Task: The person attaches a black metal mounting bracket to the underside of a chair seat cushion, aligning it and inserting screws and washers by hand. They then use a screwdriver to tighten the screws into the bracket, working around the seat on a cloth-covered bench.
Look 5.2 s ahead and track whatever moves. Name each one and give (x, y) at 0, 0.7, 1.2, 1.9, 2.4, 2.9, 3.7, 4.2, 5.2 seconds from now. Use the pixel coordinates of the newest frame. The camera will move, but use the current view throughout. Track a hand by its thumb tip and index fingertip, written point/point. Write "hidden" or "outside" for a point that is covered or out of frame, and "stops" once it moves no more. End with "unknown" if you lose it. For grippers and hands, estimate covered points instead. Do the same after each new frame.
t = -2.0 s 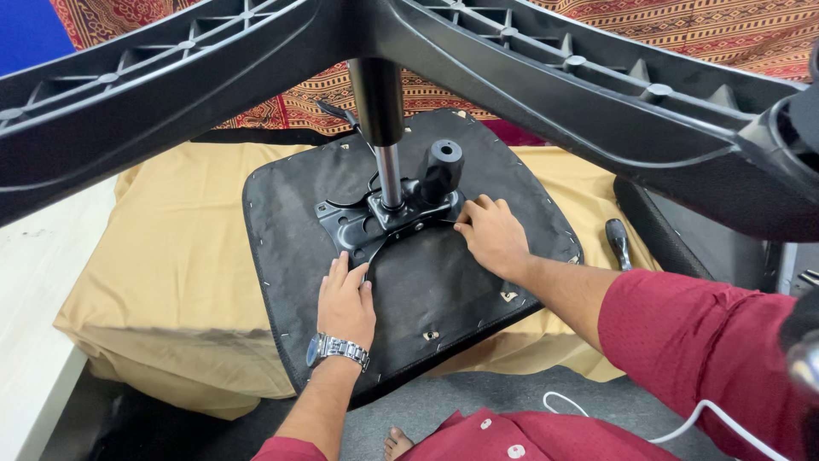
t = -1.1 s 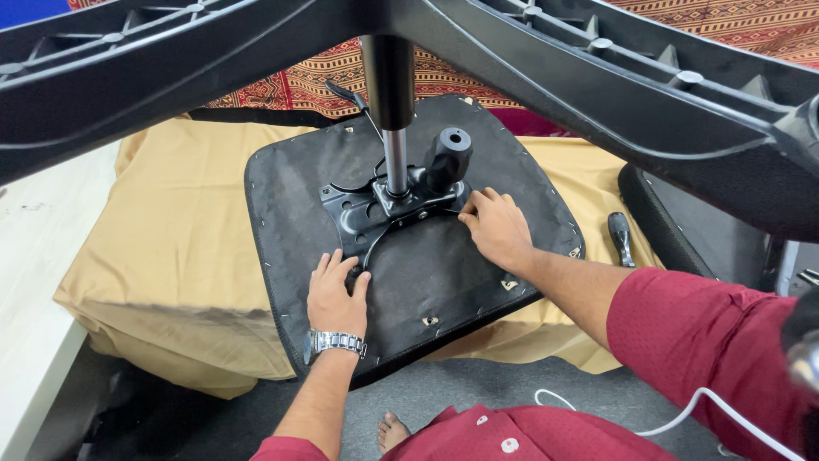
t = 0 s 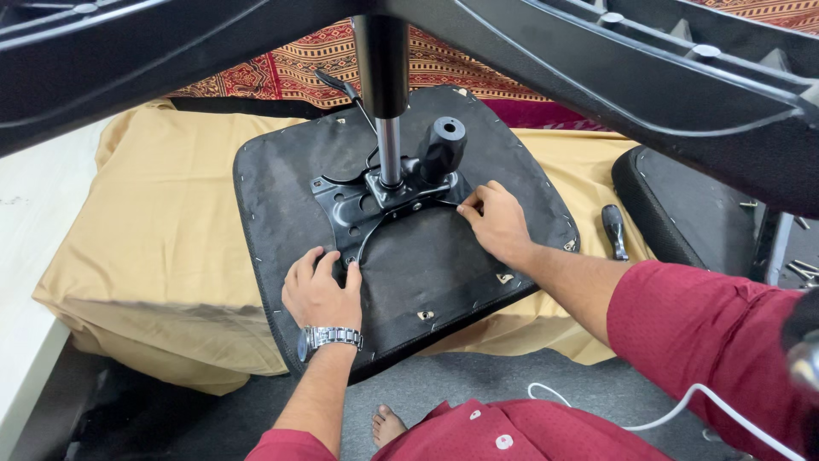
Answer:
left hand: (353, 266)/(336, 255) (351, 266)/(333, 254) (350, 266)/(333, 253) (349, 262)/(333, 251) (350, 262)/(333, 249) (349, 263)/(332, 250) (352, 263)/(336, 250) (362, 270)/(343, 253) (445, 254)/(416, 226)
right hand: (462, 208)/(469, 211) (484, 213)/(480, 201) (487, 209)/(474, 208) (487, 213)/(476, 208) (476, 211)/(476, 209) (475, 212)/(477, 210) (480, 213)/(480, 210) (491, 213)/(484, 205) (485, 227)/(478, 218)

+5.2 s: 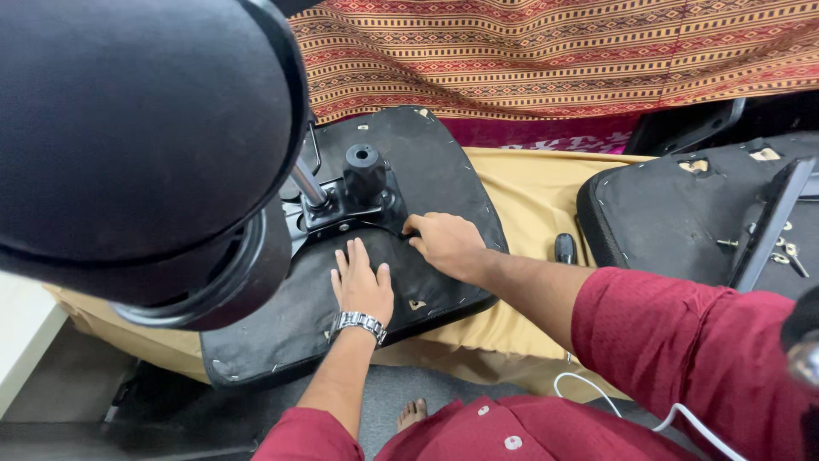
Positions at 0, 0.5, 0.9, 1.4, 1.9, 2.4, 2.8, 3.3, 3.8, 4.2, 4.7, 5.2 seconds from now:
black metal mounting bracket with gas lift and chair base: (326, 213) (330, 209) (328, 207) (325, 207) (323, 212) (323, 213) (324, 215) (323, 214) (323, 213) (322, 213) (318, 197) (318, 197)
left hand: (384, 266)/(356, 237) (383, 255)/(356, 227) (385, 258)/(352, 225) (369, 263)/(347, 239) (296, 293)/(265, 281) (297, 294)/(271, 276) (299, 297)/(274, 278) (298, 296)/(273, 276) (299, 296)/(273, 277) (299, 296)/(273, 276) (304, 296)/(277, 277) (364, 288)/(332, 268)

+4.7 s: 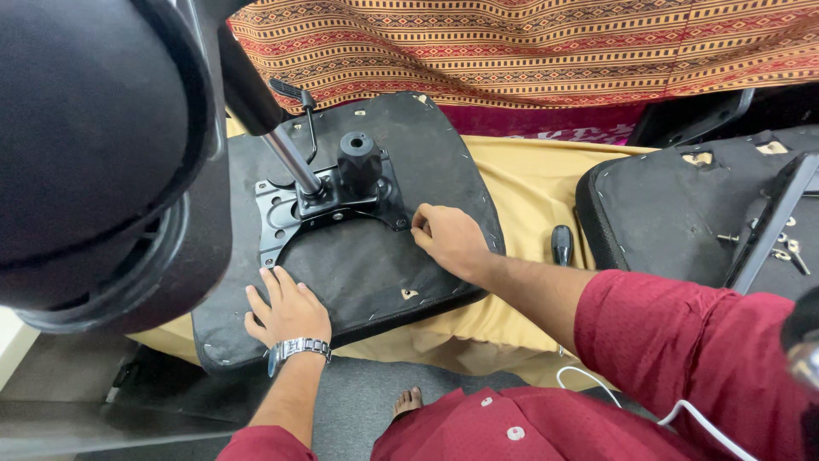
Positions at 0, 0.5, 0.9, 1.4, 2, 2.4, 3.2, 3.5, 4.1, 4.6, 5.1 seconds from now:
left hand: (303, 288)/(276, 267) (364, 281)/(333, 260) (415, 295)/(392, 264) (479, 299)/(468, 264) (563, 273)/(550, 239) (641, 283)/(629, 251) (681, 299)/(663, 269) (684, 302)/(666, 275) (682, 302)/(662, 270) (686, 299)/(661, 269) (679, 296)/(657, 270)
right hand: (414, 232)/(419, 228) (425, 246)/(421, 238) (479, 254)/(471, 248) (642, 293)/(622, 284) (736, 296)/(711, 282) (779, 299)/(765, 283) (772, 304)/(762, 289) (772, 301)/(764, 285) (775, 290)/(764, 280) (775, 301)/(760, 289) (773, 301)/(755, 292)

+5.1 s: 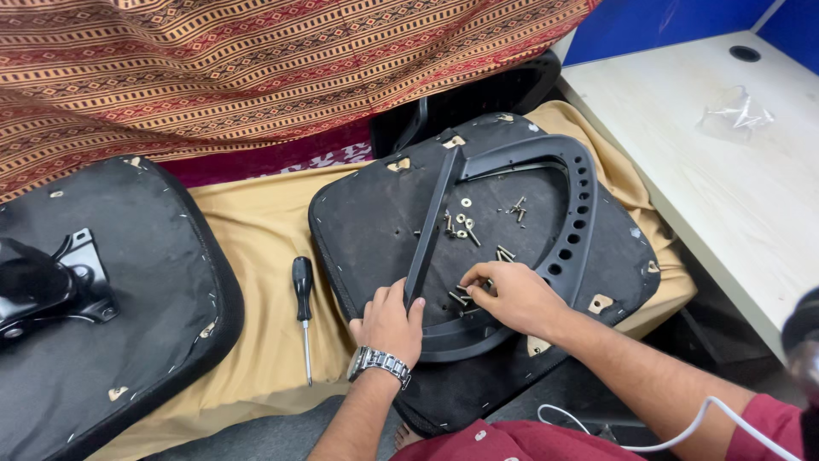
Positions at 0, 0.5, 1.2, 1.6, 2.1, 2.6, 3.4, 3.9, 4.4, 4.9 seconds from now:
black plastic loop armrest with holes: (580, 215) (580, 215) (581, 221) (576, 224) (558, 198) (532, 172) (446, 133) (379, 162) (352, 200) (346, 236)
curved silver trim strip: hidden hidden hidden hidden (515, 177) (515, 177) (563, 260) (575, 259) (559, 219) (410, 259)
left hand: (419, 302)/(405, 281) (419, 301)/(405, 279) (423, 288)/(403, 274) (418, 289)/(407, 269) (398, 294)/(396, 282) (479, 301)/(444, 264) (445, 261)/(424, 245) (418, 255)/(412, 233) (364, 285)/(401, 272) (381, 307)/(391, 298)
right hand: (472, 290)/(467, 283) (470, 283)/(465, 275) (557, 269)/(588, 228) (552, 261)/(608, 235) (547, 223)/(572, 209) (522, 183)/(524, 176) (543, 265)/(577, 243) (567, 223)/(565, 230) (554, 169)/(543, 167) (390, 223)/(395, 229)

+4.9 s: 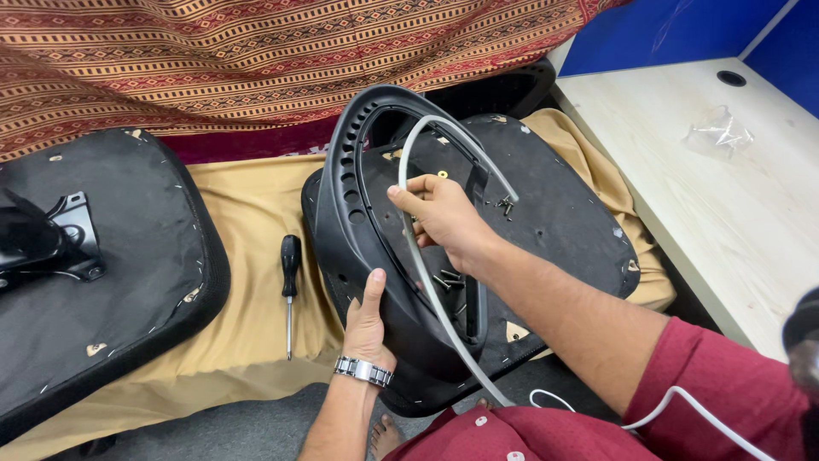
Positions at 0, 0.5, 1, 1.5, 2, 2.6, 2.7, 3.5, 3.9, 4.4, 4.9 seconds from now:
black plastic loop armrest with holes: (348, 205) (340, 226) (343, 236) (346, 234) (337, 223) (344, 228) (345, 229) (337, 225) (338, 226) (340, 216) (337, 219)
curved silver trim strip: (408, 230) (380, 236) (366, 250) (369, 245) (363, 241) (365, 241) (364, 242) (357, 235) (357, 237) stops
left hand: (377, 274)/(387, 271) (374, 285)/(382, 304) (389, 295)/(393, 340) (405, 280)/(373, 281) (391, 278)/(363, 245) (399, 277)/(370, 248) (401, 277)/(370, 246) (393, 267)/(360, 230) (359, 227)/(352, 210) (358, 201)/(355, 179) (352, 186)/(354, 160)
right hand: (392, 190)/(396, 199) (358, 192)/(365, 198) (351, 209)/(351, 211) (355, 211)/(354, 212) (463, 173)/(465, 154) (462, 165)/(463, 156) (459, 164)/(460, 157) (452, 171)/(440, 155) (439, 166)/(424, 153) (423, 158)/(410, 150) (407, 152)/(392, 143)

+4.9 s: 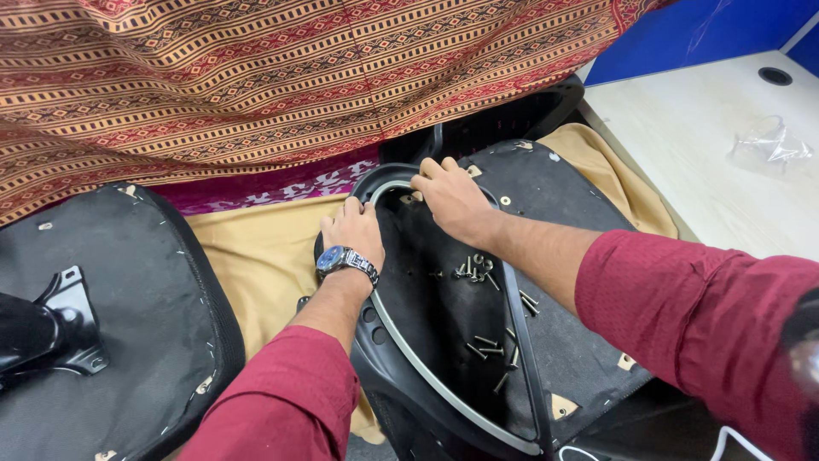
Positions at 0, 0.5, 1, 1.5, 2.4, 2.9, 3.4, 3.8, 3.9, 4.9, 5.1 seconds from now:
black plastic loop armrest with holes: (356, 275) (357, 279) (351, 283) (356, 285) (355, 297) (360, 294) (359, 292) (355, 299) stops
curved silver trim strip: (372, 292) (374, 297) (372, 298) (381, 300) (384, 306) (388, 301) (385, 302) (382, 308) (383, 308) (389, 319) (389, 320)
left hand: (368, 234)/(369, 204) (371, 229)/(370, 194) (366, 239)/(363, 205) (374, 272)/(365, 231) (363, 296)/(368, 259) (360, 284)/(370, 255) (371, 275)/(366, 253) (373, 278)/(362, 253) (377, 281)/(358, 255) (403, 324)/(360, 267) (402, 322)/(360, 267)
right hand: (429, 195)/(411, 187) (424, 200)/(399, 184) (416, 203)/(381, 184) (399, 241)/(359, 216) (372, 270)/(367, 278) (370, 272)/(370, 281) (371, 304)/(366, 308) (378, 320)/(376, 324) (382, 320)/(377, 323) (416, 371)/(433, 384) (430, 391)/(456, 393)

